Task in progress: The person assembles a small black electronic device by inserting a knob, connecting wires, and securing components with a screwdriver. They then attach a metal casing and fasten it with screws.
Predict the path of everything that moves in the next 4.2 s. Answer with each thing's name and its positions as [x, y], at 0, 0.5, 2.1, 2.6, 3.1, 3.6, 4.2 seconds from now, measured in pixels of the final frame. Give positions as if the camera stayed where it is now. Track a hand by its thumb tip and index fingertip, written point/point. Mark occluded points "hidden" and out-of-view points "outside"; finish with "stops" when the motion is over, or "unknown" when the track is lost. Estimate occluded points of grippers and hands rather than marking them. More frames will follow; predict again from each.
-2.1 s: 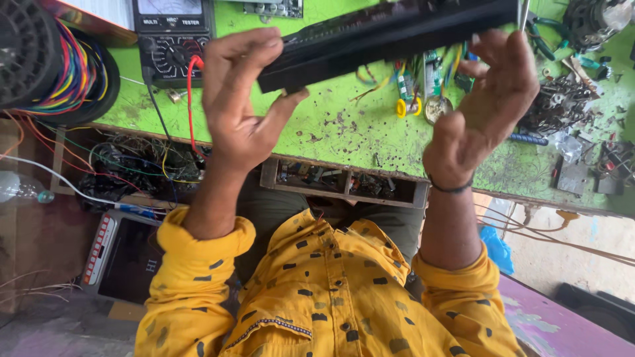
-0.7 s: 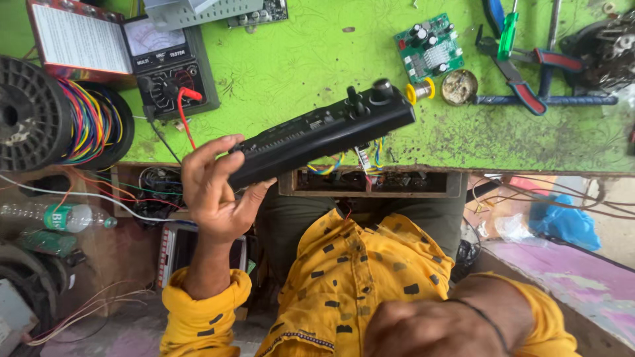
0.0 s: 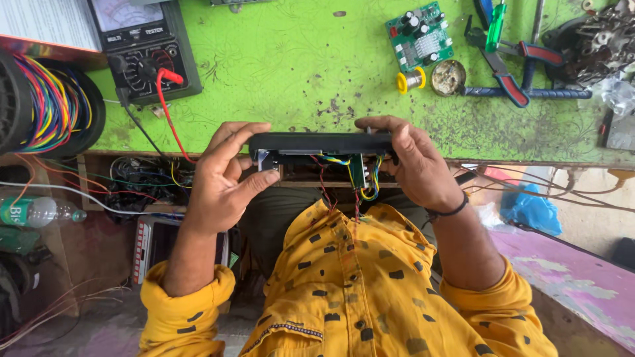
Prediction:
black front panel with knobs and wires: [322, 145] [330, 155] [443, 62] [451, 58] [451, 56] [433, 59] [439, 57]
left hand: [277, 173]/[269, 128] [298, 190]/[288, 137] unknown
right hand: [404, 129]/[365, 125] [387, 131]/[363, 135] [444, 116]/[440, 92] [452, 114]/[440, 93] [454, 108]/[443, 87] [443, 113]/[443, 89] [449, 114]/[445, 89]

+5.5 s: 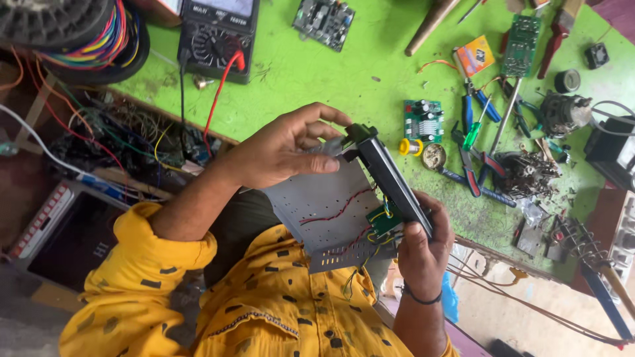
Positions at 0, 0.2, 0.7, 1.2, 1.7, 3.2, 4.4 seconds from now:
black front panel with knobs and wires: [389, 180] [381, 185] [376, 185] [380, 186] [364, 189] [362, 174] [429, 83]
grey perforated metal chassis: [322, 206] [317, 209] [316, 207] [319, 208] [318, 209] [339, 210] [413, 131]
left hand: [332, 163]/[348, 124] [327, 170]/[348, 127] [324, 167]/[346, 122] [327, 169]/[350, 128] [320, 173]/[343, 134] [300, 167]/[307, 131] [371, 102]/[353, 23]
right hand: [415, 226]/[415, 198] [396, 228]/[405, 201] [396, 234]/[406, 203] [396, 238]/[408, 204] [371, 242]/[391, 200] [417, 210]/[416, 186] [335, 192]/[342, 163]

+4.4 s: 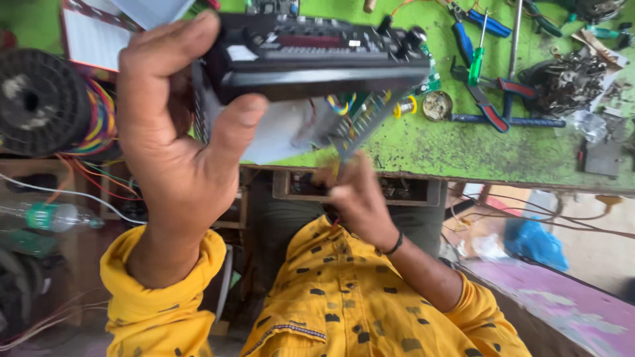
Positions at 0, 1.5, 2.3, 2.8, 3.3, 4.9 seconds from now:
black front panel with knobs and wires: [317, 58] [378, 84] [366, 92] [361, 91] stops
grey perforated metal chassis: [288, 121] [281, 96] [276, 103] [278, 100] [276, 99] [284, 96]
red and grey handled wire stripper: [492, 95] [492, 95] [492, 95] [484, 86] [493, 86] [493, 0]
left hand: [267, 101]/[209, 40] [378, 125]/[356, 44] [369, 124]/[349, 54] [361, 125]/[344, 58] [361, 125]/[346, 55] [352, 128]/[344, 56]
right hand: [335, 180]/[337, 149] [402, 21]/[411, 19] [446, 108]/[460, 86] [482, 88]/[511, 75] [482, 109]/[491, 110] [505, 125]/[501, 111]

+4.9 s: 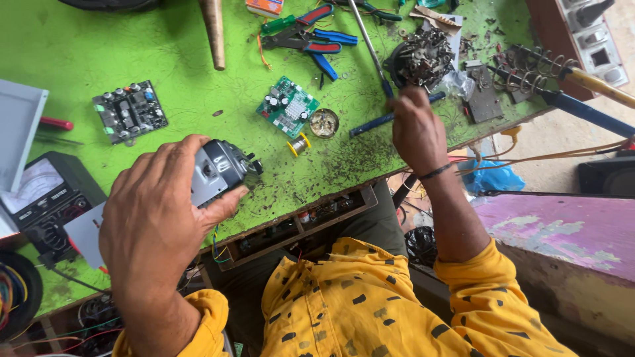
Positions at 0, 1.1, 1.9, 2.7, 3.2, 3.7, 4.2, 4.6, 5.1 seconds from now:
black front panel with knobs and wires: [232, 164] [199, 184] [229, 228] [203, 204] [193, 181] [186, 184] [190, 180] [202, 174] [202, 173]
grey perforated metal chassis: [154, 203] [102, 222] [151, 250] [106, 248] [119, 194] [110, 196] [119, 193] [135, 189] [148, 189]
green circuit board with heatsink: [288, 106] [288, 106] [312, 73] [290, 70] stops
red and grey handled wire stripper: [306, 36] [316, 13] [327, 7] stops
round magnet covered with screws: [420, 60] [420, 60] [420, 60] [420, 60] [420, 60] [420, 60] [412, 60] [410, 59] [448, 29]
left hand: [243, 195]/[199, 137] [204, 222]/[160, 164] [241, 279]/[212, 233] [197, 250]/[164, 194] [183, 214]/[147, 154] [172, 214]/[131, 166] [181, 209]/[142, 161] [195, 202]/[154, 153] [206, 203]/[159, 149]
right hand: [395, 111]/[386, 101] [325, 37]/outside [321, 74]/[322, 53] [266, 153]/[282, 103] [270, 151]/[280, 113] [271, 153]/[278, 118] [383, 83]/[440, 26] [398, 89]/[424, 22] [451, 37]/outside

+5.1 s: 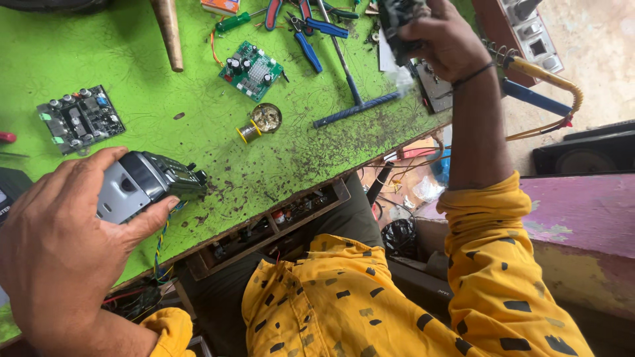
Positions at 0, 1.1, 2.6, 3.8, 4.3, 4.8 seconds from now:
black front panel with knobs and wires: [165, 177] [165, 175] [167, 176] [173, 162] stops
grey perforated metal chassis: [104, 196] [112, 197] [111, 196] [78, 223] [50, 240] [47, 242]
round magnet covered with screws: [402, 24] [407, 24] [322, 73] stops
small clear plastic bag: [402, 77] [402, 77] [418, 3] outside stops
left hand: [171, 207]/[115, 154] [170, 208]/[119, 155] [172, 206]/[121, 155] [200, 193]/[136, 148] [184, 203]/[131, 152] [188, 202]/[131, 149]
right hand: [406, 31]/outside [422, 21]/outside [412, 4]/outside [165, 168]/[159, 157] [143, 184]/[144, 172] [150, 185]/[144, 178]

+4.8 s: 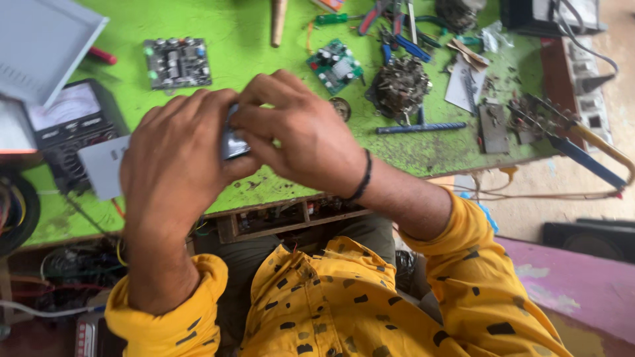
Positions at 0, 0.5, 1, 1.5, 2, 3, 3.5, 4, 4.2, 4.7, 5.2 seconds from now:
grey perforated metal chassis: [139, 157] [165, 151] [163, 153] [161, 153] [162, 153] [167, 148] [170, 146] [170, 145] stops
left hand: [260, 162]/[232, 99] [273, 157]/[236, 111] [270, 156]/[235, 114] [269, 155]/[234, 114] [271, 156]/[234, 113] [271, 155]/[236, 105] [271, 152]/[236, 106] [273, 154]/[235, 104] [272, 152]/[236, 108] [275, 154]/[238, 109] [278, 154]/[239, 96]
right hand: [246, 134]/[242, 126] [260, 129]/[250, 118] [253, 127]/[247, 116] [255, 129]/[251, 118] [256, 129]/[251, 120] [261, 127]/[255, 112] [261, 127]/[255, 110] [257, 127]/[257, 112] [260, 126]/[255, 110] [261, 122]/[254, 111] outside

